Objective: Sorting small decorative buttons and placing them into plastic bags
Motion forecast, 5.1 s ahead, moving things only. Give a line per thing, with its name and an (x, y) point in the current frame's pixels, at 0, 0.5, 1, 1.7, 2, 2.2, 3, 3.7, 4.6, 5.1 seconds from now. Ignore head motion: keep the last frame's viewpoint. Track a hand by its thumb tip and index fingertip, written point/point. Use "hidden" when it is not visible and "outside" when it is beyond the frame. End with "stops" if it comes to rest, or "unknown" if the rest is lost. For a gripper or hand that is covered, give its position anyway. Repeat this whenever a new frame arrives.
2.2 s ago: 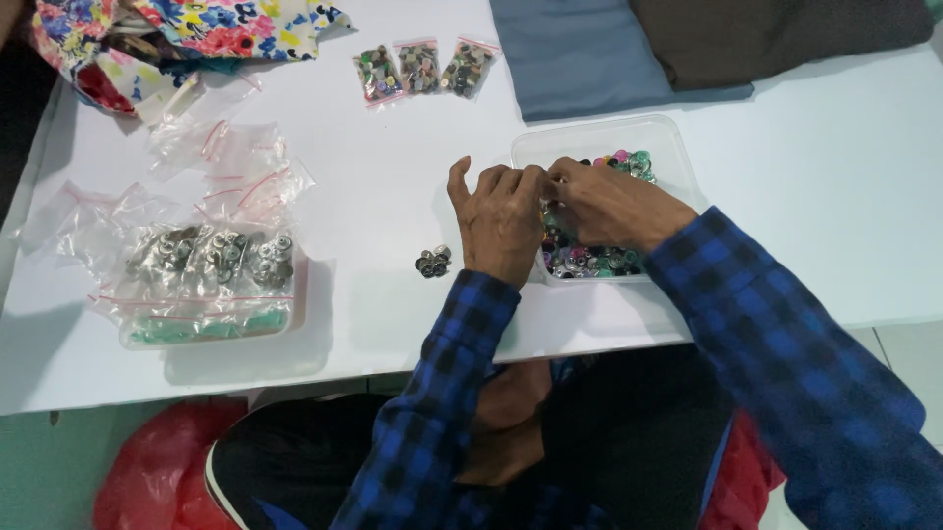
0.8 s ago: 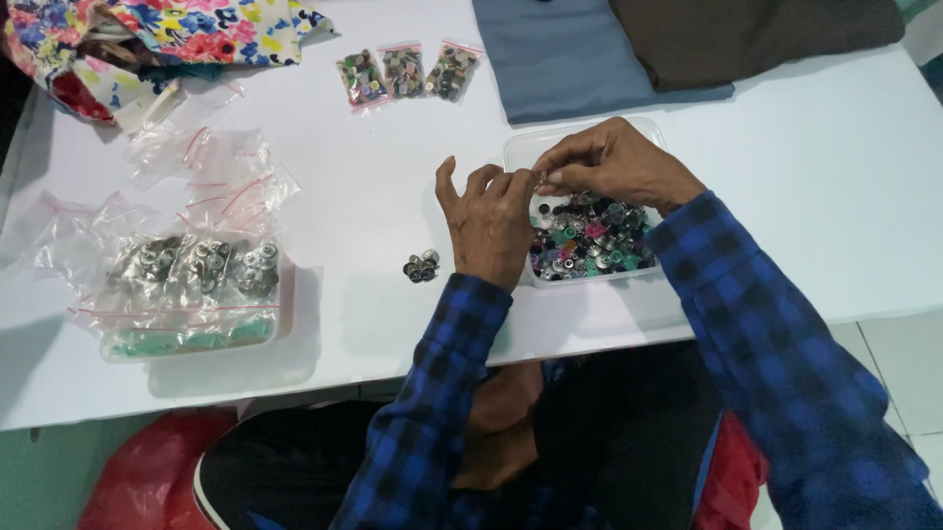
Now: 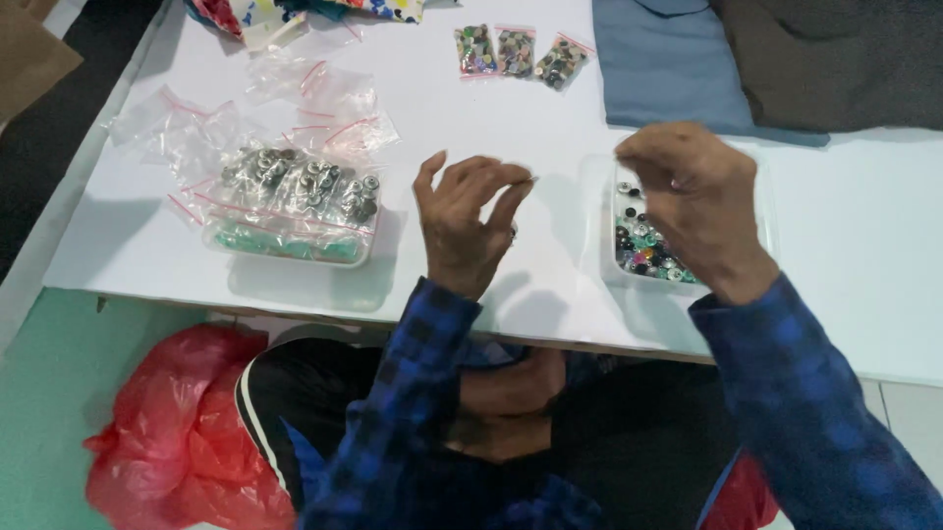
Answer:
small clear zip bag: hidden hidden hidden hidden hidden hidden (426, 176) (460, 247) (509, 231) (480, 266)
left hand: (528, 179)/(525, 182) (482, 256)/(479, 240) (482, 254)/(477, 231) (458, 240)/(452, 221) (450, 255)/(436, 218) (446, 258)/(435, 226) (444, 248)/(427, 219) (475, 239)/(460, 234) (476, 252)/(475, 254) (473, 291)/(485, 256)
right hand: (630, 158)/(623, 150) (502, 259)/(494, 255) (495, 256)/(503, 215) (488, 249)/(498, 221) (416, 167)/(420, 158) (396, 156)/(373, 128) (458, 159)/(455, 152) (495, 159)/(483, 124) (530, 263)/(508, 246) (504, 286)/(489, 266)

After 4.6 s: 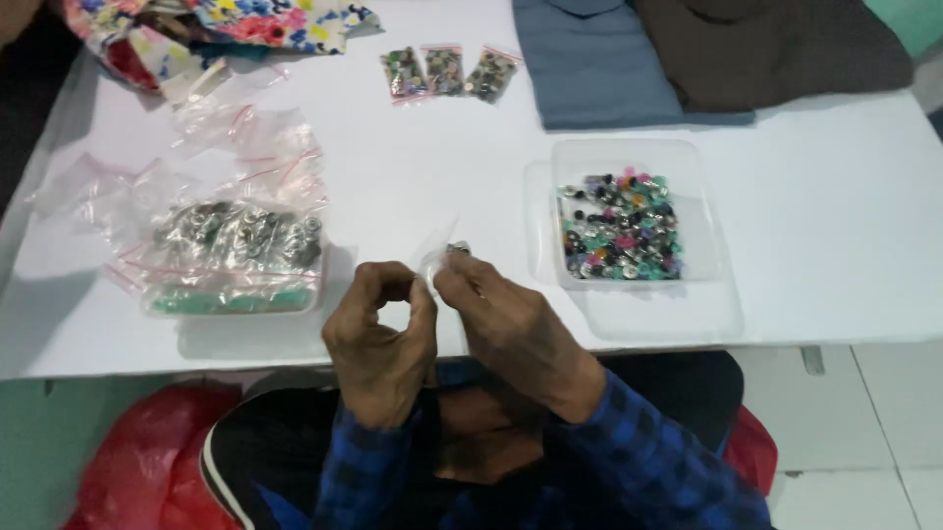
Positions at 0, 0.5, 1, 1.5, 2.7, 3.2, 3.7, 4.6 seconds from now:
small clear zip bag: (438, 258) (413, 297) (399, 327) (391, 315) (378, 277) (381, 286) (369, 279) (379, 276)
bunch of metallic buttons: (460, 249) (460, 249) (460, 249) (460, 249) (460, 249) (460, 249) (445, 258) (436, 264)
left hand: (408, 284)/(407, 286) (413, 323)/(414, 288) (398, 335)/(376, 333) (390, 326)/(392, 321) (370, 275)/(358, 259) (373, 275)/(365, 259) (356, 277)/(348, 258) (364, 276)/(356, 259)
right hand: (465, 287)/(438, 273) (441, 314)/(421, 297) (422, 337)/(406, 306) (416, 319)/(402, 324) (440, 252)/(432, 234) (386, 264)/(367, 254) (445, 262)/(429, 255) (440, 283)/(439, 276)

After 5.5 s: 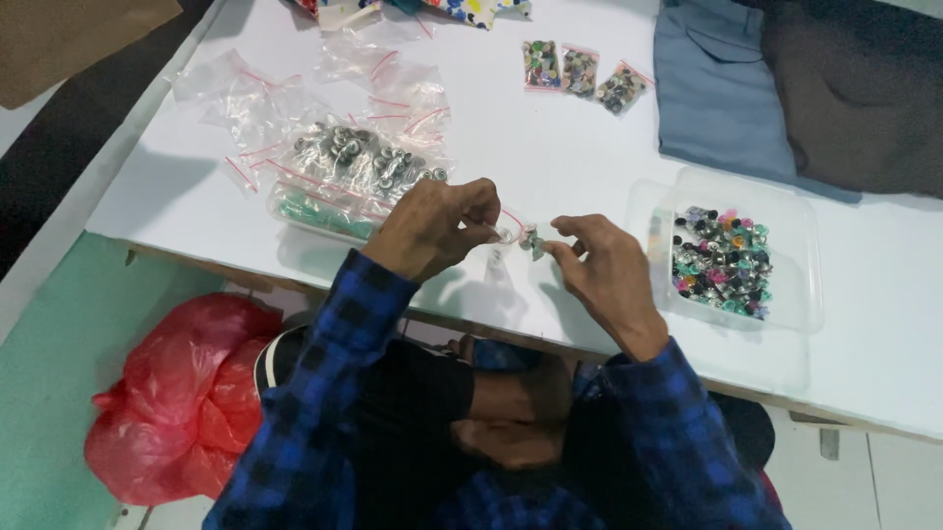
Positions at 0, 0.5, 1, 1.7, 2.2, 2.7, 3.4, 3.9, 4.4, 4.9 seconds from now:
small clear zip bag: (502, 241) (505, 240) (506, 242) (503, 240) (506, 243) (534, 214) (531, 223) (525, 203) (526, 192) (525, 189)
bunch of metallic buttons: (532, 241) (527, 236) (500, 258) (495, 256) (501, 258) (527, 231) (529, 243) (522, 229) (526, 210) (532, 209)
left hand: (489, 236)/(489, 220) (493, 235)/(494, 219) (492, 239)/(494, 219) (490, 233)/(491, 216) (503, 233)/(496, 218) (550, 190)/(532, 177) (538, 188)/(525, 181) (513, 168)/(504, 168) (512, 164)/(503, 162) (505, 161)/(507, 155)
right hand: (549, 241)/(556, 223) (555, 241)/(559, 233) (540, 218)/(529, 200) (550, 222)/(547, 213) (525, 221)/(537, 172) (550, 205)/(568, 157) (549, 190)/(543, 189) (528, 223)/(552, 168) (529, 209)/(544, 178) (540, 194)/(545, 187)

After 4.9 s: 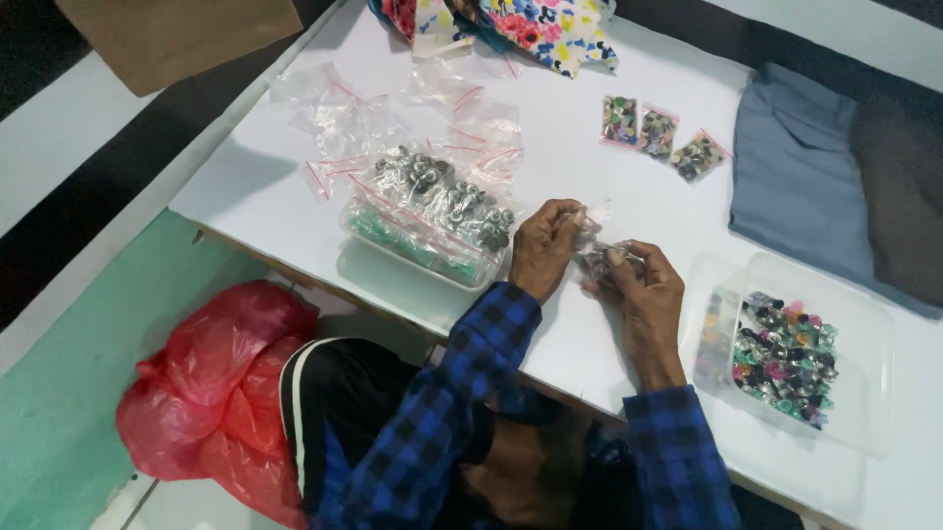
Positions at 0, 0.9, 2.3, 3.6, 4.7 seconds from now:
small clear zip bag: (595, 244) (581, 262) (413, 185) (429, 187) (429, 187)
bunch of metallic buttons: (598, 265) (593, 256) (412, 176) (433, 180) (433, 180)
left hand: (582, 215)/(584, 209) (540, 294)/(532, 300) (434, 238)/(403, 212) (777, 360)/(822, 347) (747, 323)/(799, 310)
right hand: (612, 255)/(618, 247) (596, 262)/(618, 248) (436, 214)/(431, 177) (843, 379)/(832, 373) (805, 349)/(799, 346)

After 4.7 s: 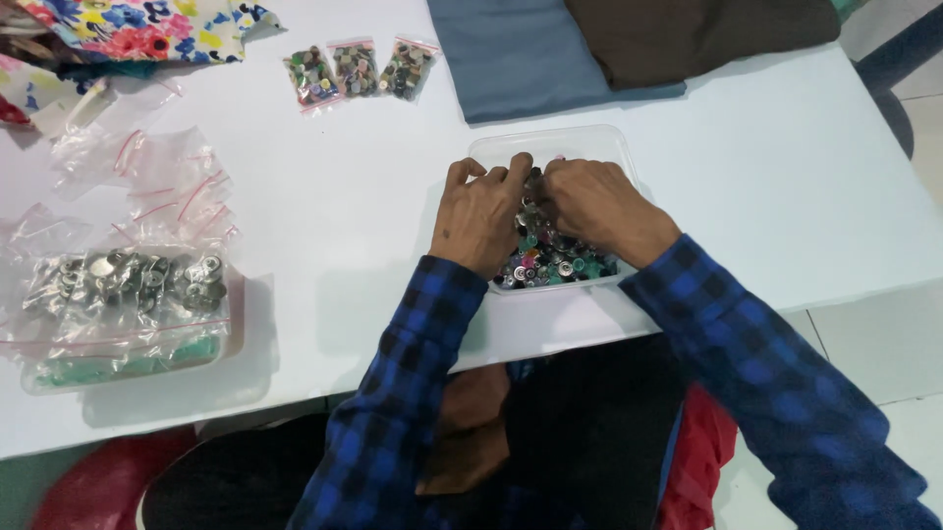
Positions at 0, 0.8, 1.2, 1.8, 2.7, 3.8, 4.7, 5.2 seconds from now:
silver-rimmed button: hidden hidden hidden (531, 184) (353, 239) (382, 241) stops
dark round button: hidden hidden hidden (545, 177) (365, 241) (389, 237) stops
left hand: (499, 213)/(523, 178) (526, 209)/(533, 193) (523, 202)/(533, 202) (530, 196)/(540, 178) (340, 236)/(341, 236) (367, 251)/(365, 242) (508, 203)/(513, 194) (521, 204)/(517, 189)
right hand: (558, 206)/(555, 205) (554, 197)/(538, 197) (574, 205)/(560, 210) (553, 189)/(548, 161) (359, 250)/(349, 244) (380, 243)/(372, 227) (546, 173)/(540, 165) (536, 196)/(526, 187)

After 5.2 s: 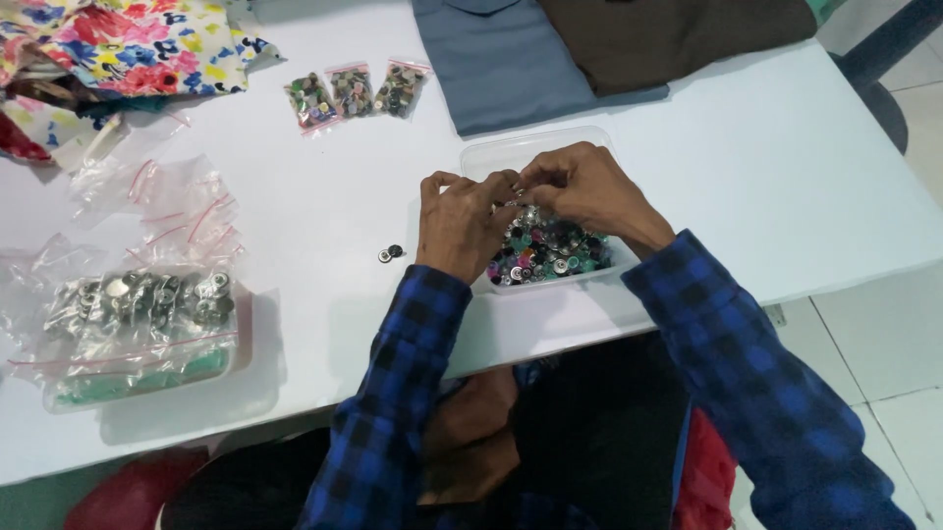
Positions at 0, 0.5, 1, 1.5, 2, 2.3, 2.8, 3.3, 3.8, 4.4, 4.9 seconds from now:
left hand: (517, 208)/(512, 195) (501, 202)/(509, 194) (495, 199)/(500, 195) (489, 192)/(498, 182) (486, 205)/(508, 189) (484, 203)/(505, 191) (485, 202)/(503, 190) (489, 202)/(507, 186) (490, 199)/(506, 188) (499, 195)/(500, 176) (506, 195)/(512, 175)
right hand: (530, 200)/(520, 191) (521, 193)/(505, 188) (542, 215)/(538, 217) (502, 213)/(506, 205) (535, 180)/(523, 179) (544, 203)/(533, 207) (543, 211)/(543, 207) (528, 194)/(517, 192) (540, 213)/(533, 206) (520, 186)/(511, 179) (518, 185)/(501, 175)

